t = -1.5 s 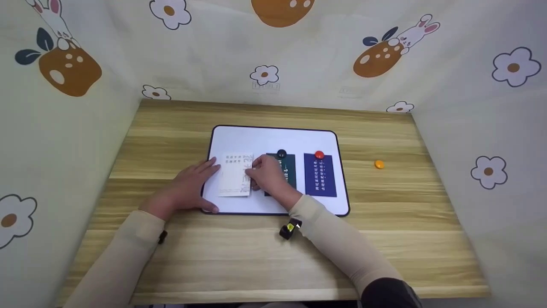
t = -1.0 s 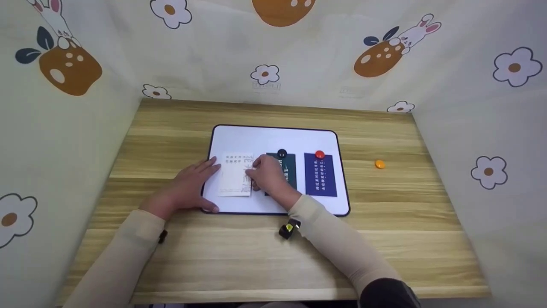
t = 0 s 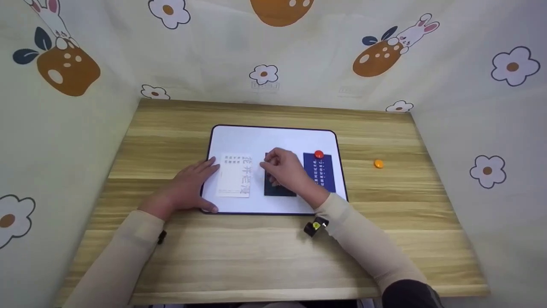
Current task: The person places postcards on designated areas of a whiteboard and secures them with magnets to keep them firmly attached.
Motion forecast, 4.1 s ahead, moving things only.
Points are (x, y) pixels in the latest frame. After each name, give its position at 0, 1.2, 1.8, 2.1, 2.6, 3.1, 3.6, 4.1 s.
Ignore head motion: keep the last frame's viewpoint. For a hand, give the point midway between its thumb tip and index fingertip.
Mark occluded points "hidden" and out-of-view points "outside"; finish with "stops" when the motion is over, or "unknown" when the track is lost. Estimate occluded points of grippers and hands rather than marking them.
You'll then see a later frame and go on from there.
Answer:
right hand: (259, 166) (373, 156) (373, 162) (373, 164) stops

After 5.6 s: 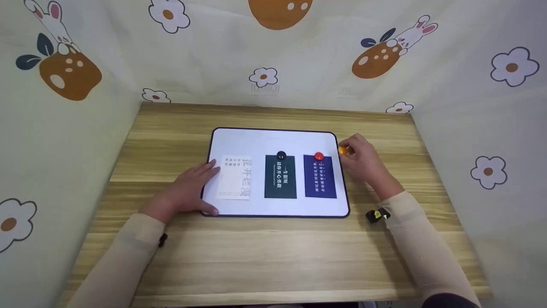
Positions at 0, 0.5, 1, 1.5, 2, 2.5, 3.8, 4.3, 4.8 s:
orange round magnet: (343, 150) (324, 150) (301, 151) (281, 150) (263, 150) (247, 150) (233, 152) stops
right hand: (337, 154) (317, 155) (294, 155) (274, 154) (257, 155) (241, 155) (227, 156) stops

